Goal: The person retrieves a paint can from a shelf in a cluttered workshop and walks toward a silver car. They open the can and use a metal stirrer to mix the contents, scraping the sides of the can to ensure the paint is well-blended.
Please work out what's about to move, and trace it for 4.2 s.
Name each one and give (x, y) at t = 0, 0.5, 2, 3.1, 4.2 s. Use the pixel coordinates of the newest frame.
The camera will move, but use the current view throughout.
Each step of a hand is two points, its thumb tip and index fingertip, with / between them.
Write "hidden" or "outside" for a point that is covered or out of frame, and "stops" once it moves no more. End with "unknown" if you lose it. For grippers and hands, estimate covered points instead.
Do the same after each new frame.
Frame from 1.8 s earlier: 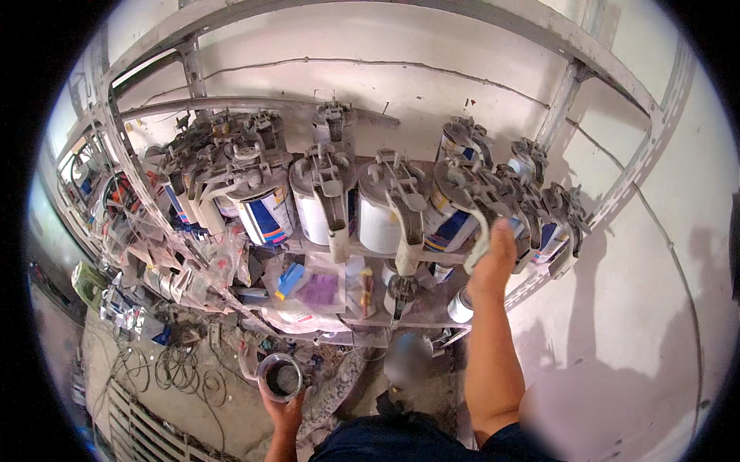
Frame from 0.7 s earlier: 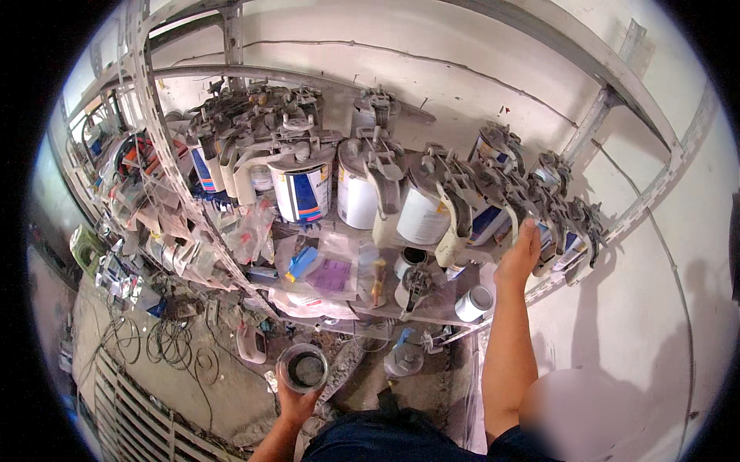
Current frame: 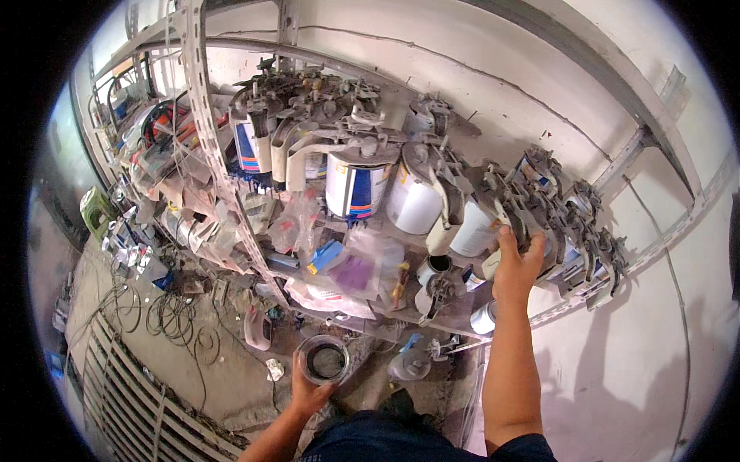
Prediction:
clear plastic cup of gray paint: (324, 360) (309, 364) (300, 364) (343, 355) outside
left hand: (340, 378)/(320, 349) (324, 380)/(304, 351) (315, 380)/(297, 353) (356, 369)/(330, 338) outside
right hand: (506, 227)/(513, 224) (502, 213)/(526, 216) (466, 197)/(454, 203) (494, 358)/(498, 353) (312, 386)/(310, 382)

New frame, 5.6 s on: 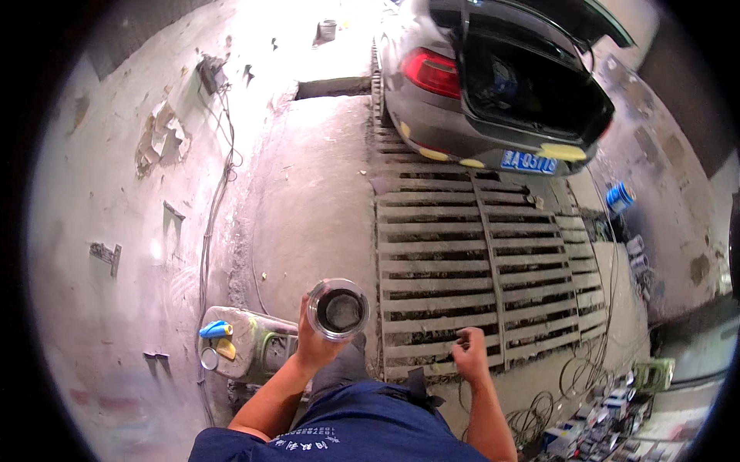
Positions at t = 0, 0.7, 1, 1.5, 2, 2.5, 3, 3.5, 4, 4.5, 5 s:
clear plastic cup of gray paint: (338, 310) (292, 144) (311, 98) (311, 61) (290, 54) (300, 43) (309, 30) (310, 21) (322, 16) (326, 14) (330, 7)
flat metal stirrer: (461, 341) (399, 150) (376, 95) (352, 42) (337, 30) (331, 29) (320, 6) (321, 1) (328, 0) outside outside
left hand: (355, 328)/(334, 291) (300, 158)/(287, 130) (315, 108)/(309, 89) (316, 67)/(307, 55) (296, 54)/(287, 54) (303, 44)/(295, 43) (310, 33)/(304, 28) (309, 23)/(309, 19) (321, 18)/(321, 16) (327, 15)/(326, 12) (330, 8)/(330, 6)
right hand: (455, 342)/(460, 333) (315, 159)/(310, 144) (314, 113)/(310, 107) (352, 44)/(354, 41) (352, 21)/(353, 22) (344, 22)/(344, 23) (316, 8)/(316, 6) (318, 3)/(318, 1) (326, 2)/(325, 1) outside outside

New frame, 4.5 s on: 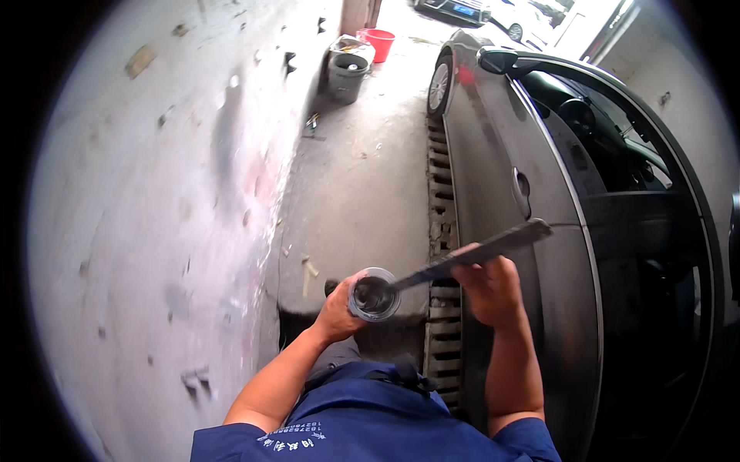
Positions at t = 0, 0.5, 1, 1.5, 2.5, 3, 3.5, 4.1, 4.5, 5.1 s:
clear plastic cup of gray paint: (373, 295) (379, 142) (392, 90) (414, 61) (471, 59) (474, 56) (479, 59) (479, 59) (480, 59) (462, 51)
flat metal stirrer: (465, 259) (425, 94) (411, 43) (445, 30) (483, 40) (468, 42) (470, 56) (470, 56) (474, 54) (477, 33)
left hand: (378, 315)/(370, 276) (381, 156)/(377, 127) (395, 98)/(391, 82) (411, 65)/(416, 56) (459, 58)/(479, 58) (463, 55)/(484, 57) (468, 57)/(488, 61) (469, 57)/(488, 62) (468, 57)/(488, 61) (452, 50)/(468, 52)
right hand: (448, 277)/(443, 272) (417, 98)/(420, 95) (412, 46)/(413, 42) (438, 32)/(438, 29) (484, 36)/(485, 39) (468, 34)/(469, 38) (463, 42)/(462, 46) (463, 39)/(461, 44) (466, 36)/(468, 41) (477, 31)/(478, 35)

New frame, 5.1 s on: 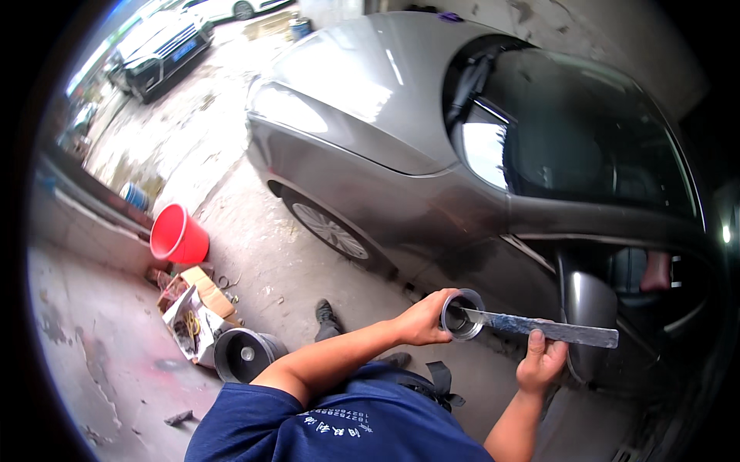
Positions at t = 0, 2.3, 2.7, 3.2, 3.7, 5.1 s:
clear plastic cup of gray paint: (462, 314) (183, 101) (195, 79) (209, 56) (238, 42) (307, 34)
flat metal stirrer: (535, 328) (176, 61) (187, 48) (212, 21) (247, 14) (302, 26)
left hand: (448, 335)/(460, 293) (183, 108)/(183, 95) (193, 84)/(194, 76) (207, 60)/(211, 52) (234, 46)/(241, 37) (300, 37)/(314, 32)
right hand: (537, 331)/(537, 325) (174, 70)/(170, 67) (185, 53)/(183, 50) (210, 24)/(211, 24) (242, 18)/(244, 18) (299, 24)/(301, 26)

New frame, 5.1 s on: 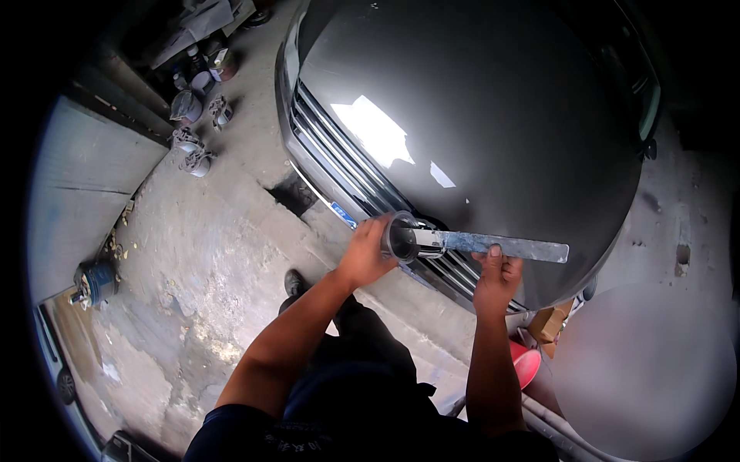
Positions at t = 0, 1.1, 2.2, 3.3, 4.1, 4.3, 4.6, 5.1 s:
clear plastic cup of gray paint: (401, 237) (389, 210) (391, 206) (310, 208) (181, 180) (164, 184) (155, 194) (144, 196)
flat metal stirrer: (490, 245) (435, 242) (441, 238) (349, 208) (152, 188) (131, 206) (125, 227) (114, 231)
left hand: (392, 260)/(390, 215) (387, 228)/(382, 195) (386, 226)/(378, 188) (305, 228)/(306, 188) (185, 188)/(179, 171) (171, 186)/(160, 179) (162, 190)/(149, 192) (152, 195)/(136, 203)
right hand: (494, 251)/(495, 246) (463, 269)/(460, 270) (461, 268)/(456, 265) (345, 211)/(352, 205) (219, 132)/(224, 138) (223, 138)/(229, 142) (209, 140)/(213, 136) (198, 139)/(203, 137)

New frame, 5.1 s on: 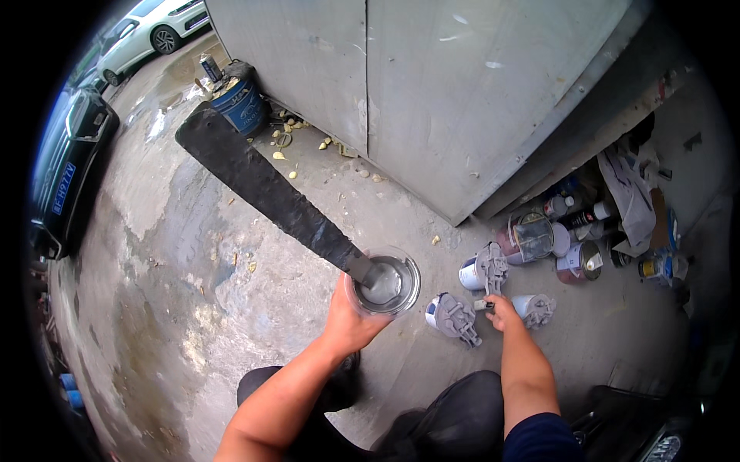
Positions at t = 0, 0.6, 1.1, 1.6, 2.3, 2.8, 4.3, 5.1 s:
clear plastic cup of gray paint: (384, 283) (411, 272) (452, 267) (470, 270) (477, 267) (480, 267) (479, 262) (418, 243)
flat metal stirrer: (277, 199) (327, 170) (423, 154) (459, 151) (470, 140) (473, 142) (470, 145) (349, 147)
white paint can with gray pouring lid: (483, 271) (540, 268) (581, 258) (568, 272) (545, 276) (548, 278) (549, 268) (514, 274)
left hand: (391, 309)/(362, 256) (422, 297)/(396, 248) (450, 296)/(437, 245) (467, 297)/(451, 244) (476, 295)/(457, 240) (475, 294)/(460, 238) (477, 287)/(462, 239) (433, 268)/(411, 229)
right hand: (483, 289)/(484, 290) (562, 256)/(571, 261) (643, 260)/(660, 232) (636, 279)/(655, 238) (609, 308)/(651, 251) (630, 301)/(650, 263) (581, 331)/(641, 254) (553, 256)/(541, 261)

